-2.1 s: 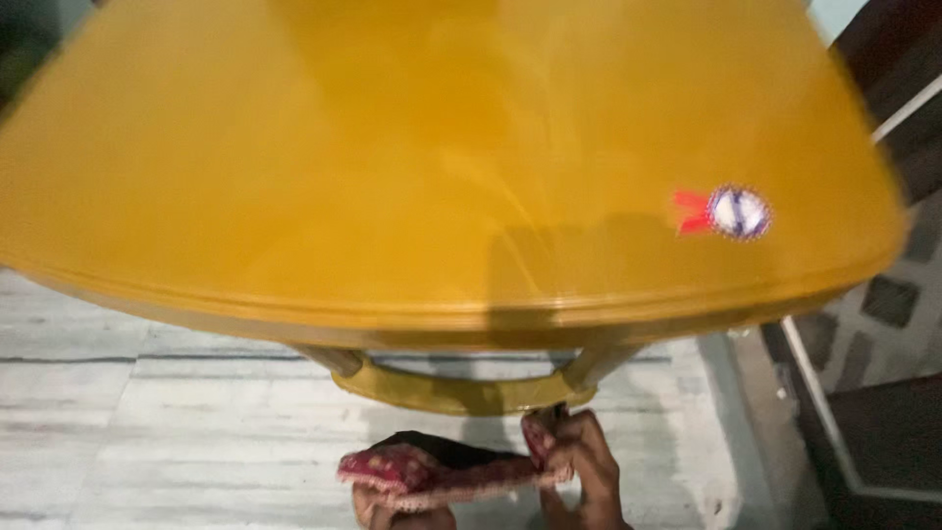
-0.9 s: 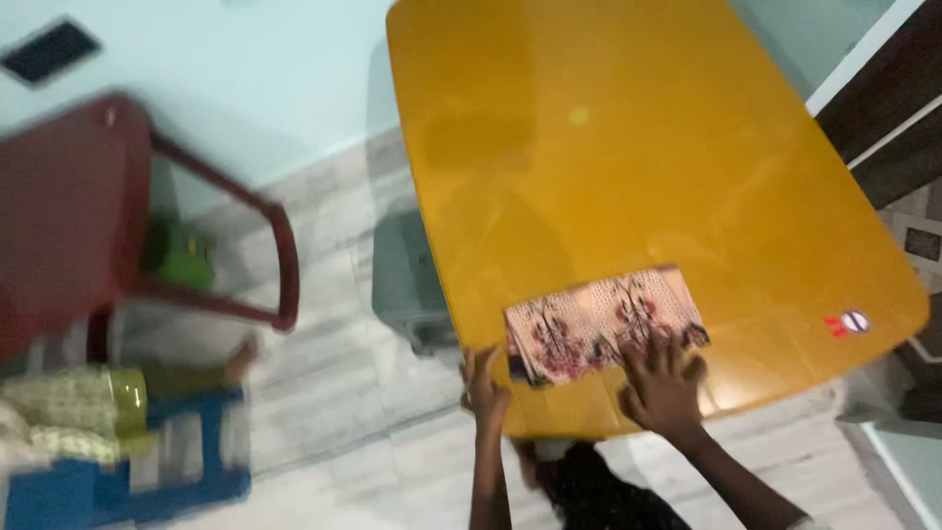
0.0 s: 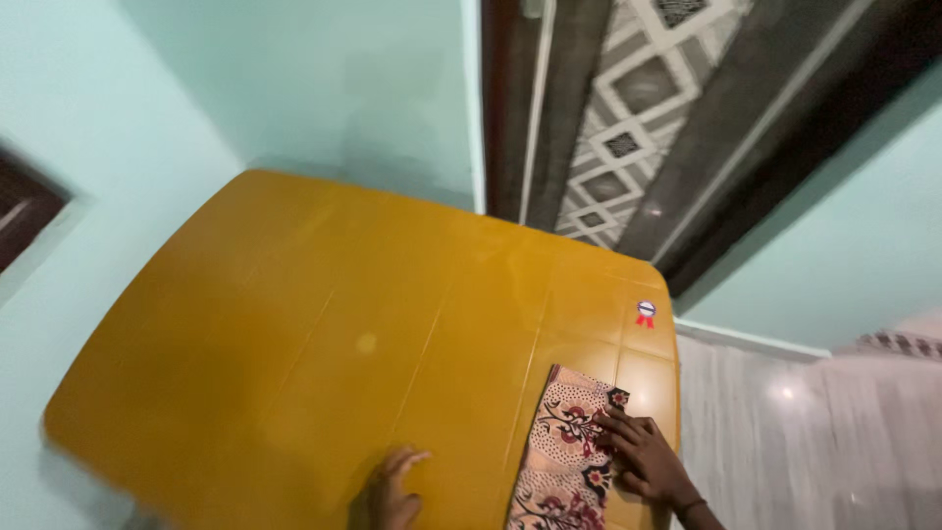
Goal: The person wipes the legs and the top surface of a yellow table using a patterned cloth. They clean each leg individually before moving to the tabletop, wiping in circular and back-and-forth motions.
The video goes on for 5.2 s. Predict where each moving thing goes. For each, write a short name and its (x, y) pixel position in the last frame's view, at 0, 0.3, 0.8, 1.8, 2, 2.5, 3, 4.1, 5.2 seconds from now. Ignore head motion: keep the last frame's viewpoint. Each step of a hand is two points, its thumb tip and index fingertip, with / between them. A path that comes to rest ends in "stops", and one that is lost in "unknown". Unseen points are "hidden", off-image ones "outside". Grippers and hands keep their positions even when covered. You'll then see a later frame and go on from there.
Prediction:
pink floral patterned cloth: (567, 453) (575, 456) (562, 485) (373, 459) (375, 458) (378, 460) (377, 460) (378, 411) (371, 427)
left hand: (414, 495)/(425, 450) (367, 438)/(371, 400) (376, 464)/(405, 432) (327, 497)/(362, 490) (325, 490)/(367, 486) (331, 483)/(369, 482) (326, 478)/(360, 478) (355, 417)/(370, 370) (348, 425)/(356, 393)
right hand: (618, 476)/(599, 441) (603, 465)/(604, 427) (583, 495)/(596, 457) (359, 460)/(379, 425) (366, 456)/(380, 427) (371, 455)/(378, 431) (382, 458)/(384, 430) (391, 418)/(399, 393) (380, 431)/(385, 412)

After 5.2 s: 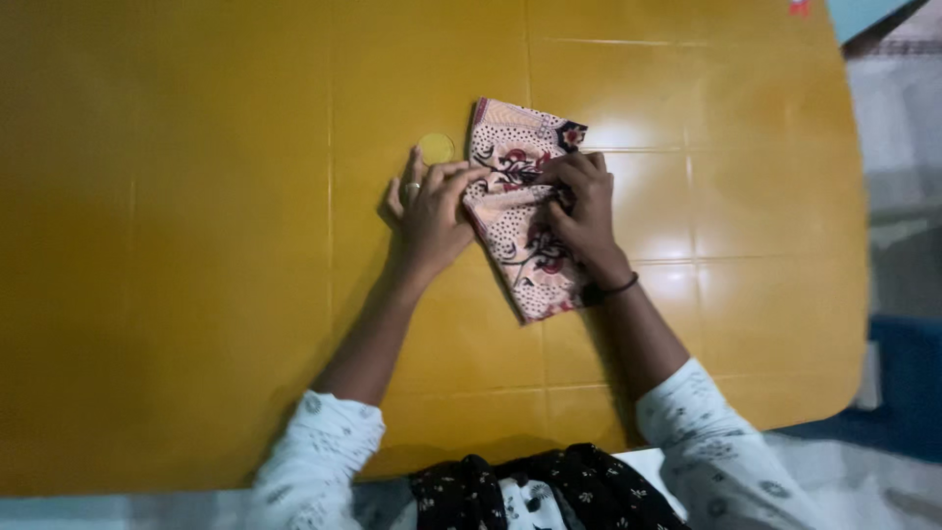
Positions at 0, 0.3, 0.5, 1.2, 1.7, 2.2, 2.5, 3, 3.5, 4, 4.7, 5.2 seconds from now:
pink floral patterned cloth: (530, 209) (520, 222) (512, 227) (692, 248) (558, 217) (515, 241) (572, 226) (588, 221) (590, 223) (623, 198) (569, 207) (592, 292)
left hand: (488, 221)/(482, 178) (478, 221)/(472, 180) (469, 225)/(468, 182) (430, 252)/(469, 219) (423, 254)/(454, 203) (407, 246)/(436, 200) (401, 244)/(440, 205) (402, 243)/(446, 217) (406, 253)/(447, 223) (358, 227)/(365, 163) (413, 255)/(448, 213) (442, 274)/(450, 212)
right hand: (548, 208)/(545, 183) (540, 219)/(533, 190) (523, 227)/(521, 189) (676, 315)/(685, 274) (513, 256)/(510, 201) (543, 293)/(527, 222) (630, 258)/(608, 203) (501, 312)/(506, 255) (492, 267)/(491, 243) (763, 200)/(758, 147) (538, 242)/(551, 197) (558, 336)/(555, 277)

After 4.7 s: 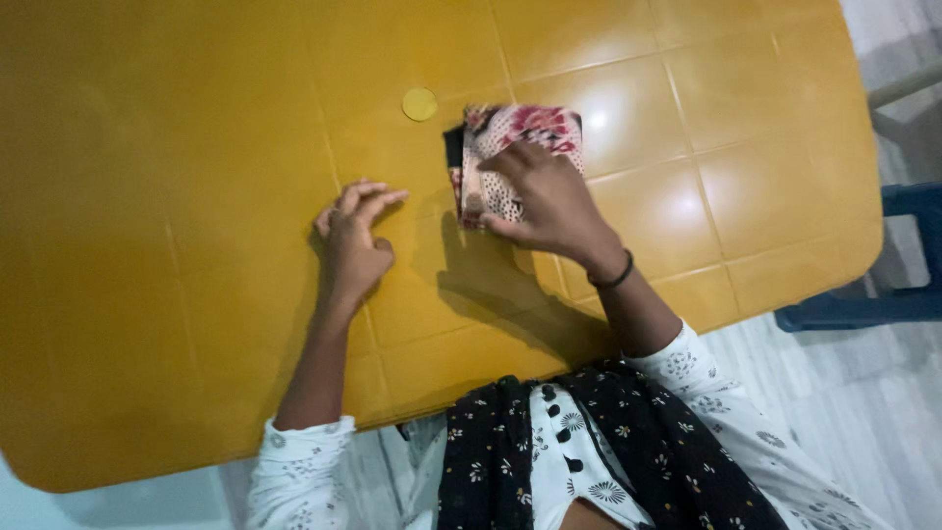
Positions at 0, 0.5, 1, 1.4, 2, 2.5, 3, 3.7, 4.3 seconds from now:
pink floral patterned cloth: (515, 165) (557, 245) (739, 67) (450, 186) (437, 190) (407, 364) (103, 351) (501, 254) (205, 385)
left hand: (378, 249)/(401, 198) (412, 260)/(403, 197) (405, 255)/(416, 189) (390, 244)/(415, 198) (478, 247)/(480, 180) (429, 416)/(437, 368) (159, 327)/(102, 295) (531, 289)/(553, 246) (267, 390)/(221, 363)
right hand: (492, 207)/(495, 159) (533, 296)/(518, 239) (696, 71)/(743, 21) (442, 222)/(425, 168) (552, 137)/(554, 94) (559, 127)/(553, 117) (545, 136)/(538, 103) (557, 135)/(544, 123) (555, 148)/(547, 118)

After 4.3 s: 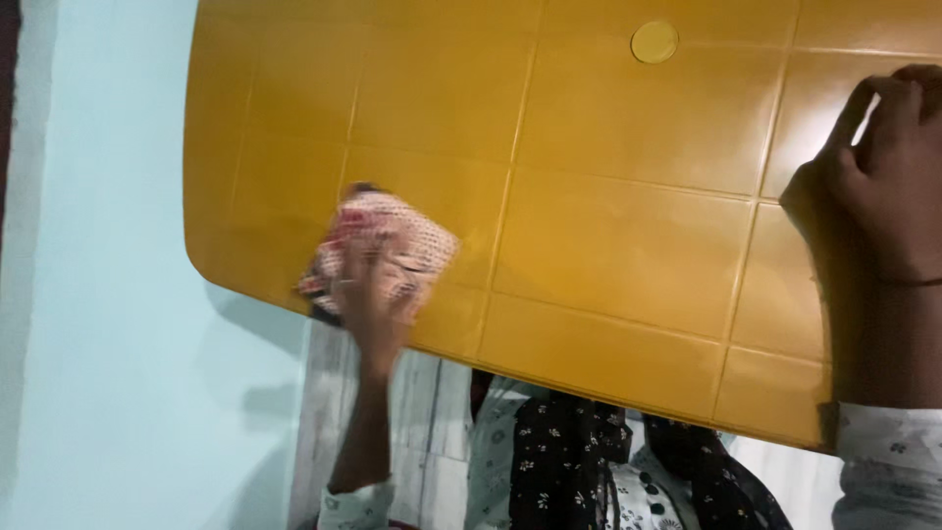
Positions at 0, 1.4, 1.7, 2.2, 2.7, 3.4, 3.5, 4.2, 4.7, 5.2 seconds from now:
pink floral patterned cloth: (377, 258) (784, 339) outside (690, 94) (744, 365) (792, 41) outside outside (753, 231) (766, 347)
left hand: (420, 286)/(396, 245) (584, 236)/(632, 232) (575, 237)/(628, 229) (568, 237)/(616, 242) (571, 224)/(626, 227) (594, 218)/(650, 154) (595, 218)/(654, 151) (584, 237)/(640, 181) (576, 232)/(632, 181) (578, 232)/(638, 177)
right hand: (863, 161)/(878, 119) (745, 414)/(736, 343) outside (621, 164)/(647, 101) (700, 424)/(688, 358) (712, 97)/(729, 34) (712, 49)/outside outside (684, 274)/(698, 208) (695, 368)/(721, 303)

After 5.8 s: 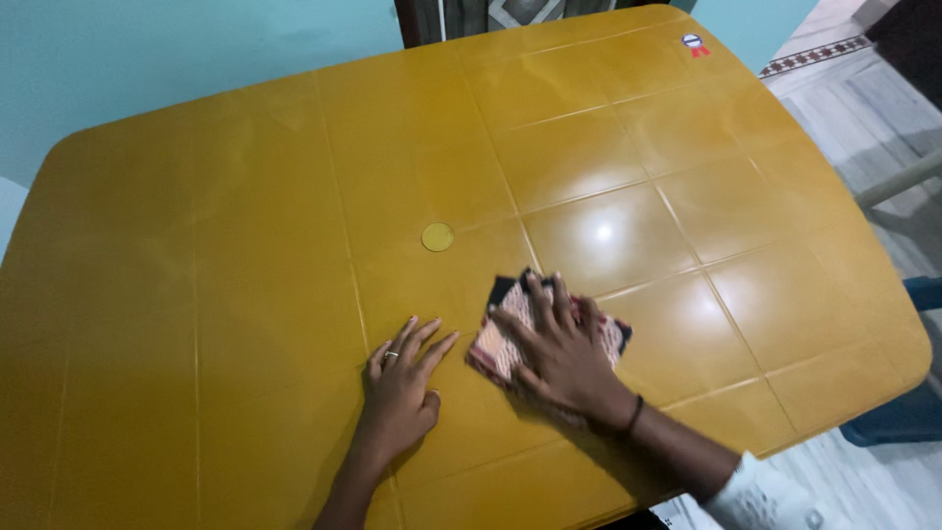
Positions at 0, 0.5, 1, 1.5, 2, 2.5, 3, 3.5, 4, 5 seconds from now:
pink floral patterned cloth: (548, 336) (498, 203) (493, 178) (502, 208) (607, 368) (828, 316) (539, 403) (697, 369) (695, 218) (531, 306)
left hand: (427, 394)/(453, 330) (425, 395)/(456, 331) (425, 401)/(456, 337) (429, 394)/(458, 333) (422, 392)/(455, 333) (421, 395)/(455, 336) (421, 400)/(455, 340) (420, 397)/(457, 338) (414, 393)/(455, 339) (563, 362)/(576, 296)
right hand: (512, 364)/(497, 308) (459, 211)/(463, 170) (465, 181)/(469, 137) (473, 227)/(477, 180) (590, 400)/(566, 344) (776, 310)/(809, 272) (507, 439)/(505, 375) (689, 397)/(680, 344) (645, 221)/(678, 191) (606, 241)/(606, 226)

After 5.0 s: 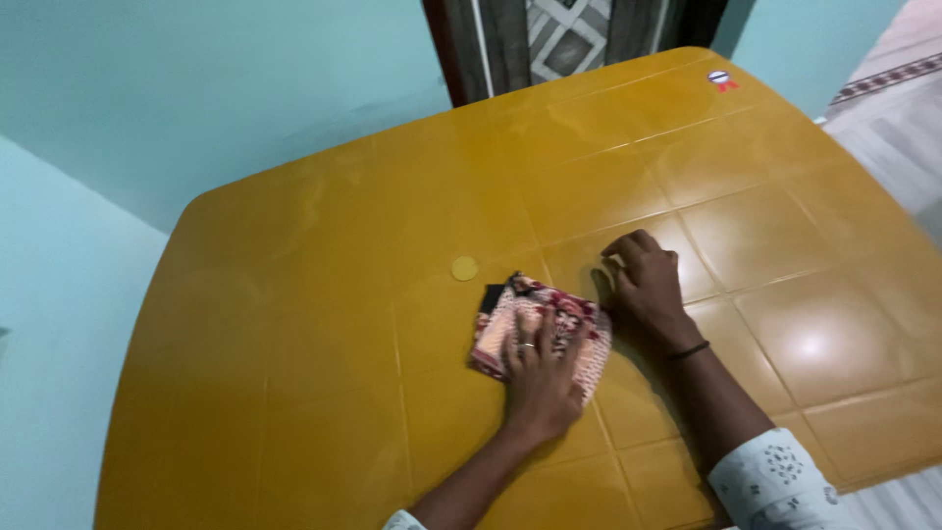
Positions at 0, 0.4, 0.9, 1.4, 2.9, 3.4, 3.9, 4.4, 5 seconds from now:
pink floral patterned cloth: (542, 334) (536, 442) (250, 491) (487, 328) (490, 374) (482, 358) (488, 364) (478, 366) (392, 345)
left hand: (576, 389)/(583, 324) (559, 490)/(567, 427) (302, 481)/(260, 441) (543, 395)/(545, 339) (513, 432)/(526, 380) (509, 412)/(522, 360) (511, 417)/(523, 361) (497, 393)/(477, 338) (411, 353)/(394, 309)
right hand: (609, 272)/(609, 258) (613, 268)/(609, 257) (599, 268)/(596, 268) (598, 275)/(594, 271) (538, 529)/(515, 518) (611, 478)/(591, 463) (615, 427)/(587, 399) (568, 302)/(561, 258) (589, 291)/(594, 242)

